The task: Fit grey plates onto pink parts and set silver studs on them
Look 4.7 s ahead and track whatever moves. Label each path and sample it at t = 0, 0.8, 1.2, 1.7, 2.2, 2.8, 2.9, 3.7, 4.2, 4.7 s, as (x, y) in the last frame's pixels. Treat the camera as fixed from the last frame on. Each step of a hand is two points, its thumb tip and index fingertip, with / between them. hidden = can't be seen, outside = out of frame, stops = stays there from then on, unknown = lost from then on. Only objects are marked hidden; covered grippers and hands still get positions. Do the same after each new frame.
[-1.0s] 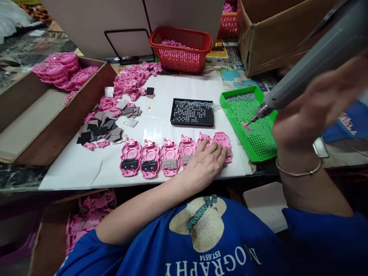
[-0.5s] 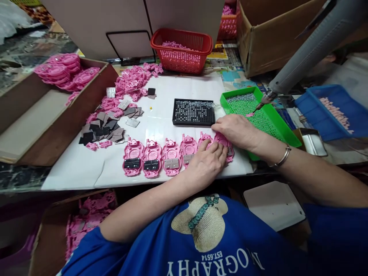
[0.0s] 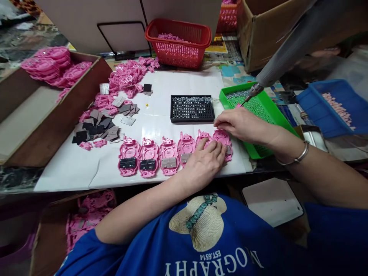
small pink plastic piece: (239, 107) (239, 107) (239, 107) (239, 107) (239, 107) (239, 107) (239, 107) (260, 123) (221, 133) (219, 135)
right hand: (219, 125)/(215, 128) (217, 125)/(216, 129) (216, 127)/(213, 133) (213, 127)/(212, 130) (217, 126)/(213, 131) (244, 115)/(235, 115) (260, 122)/(250, 120) (260, 126)/(258, 125) (223, 133)/(220, 135) (221, 133)/(218, 132)

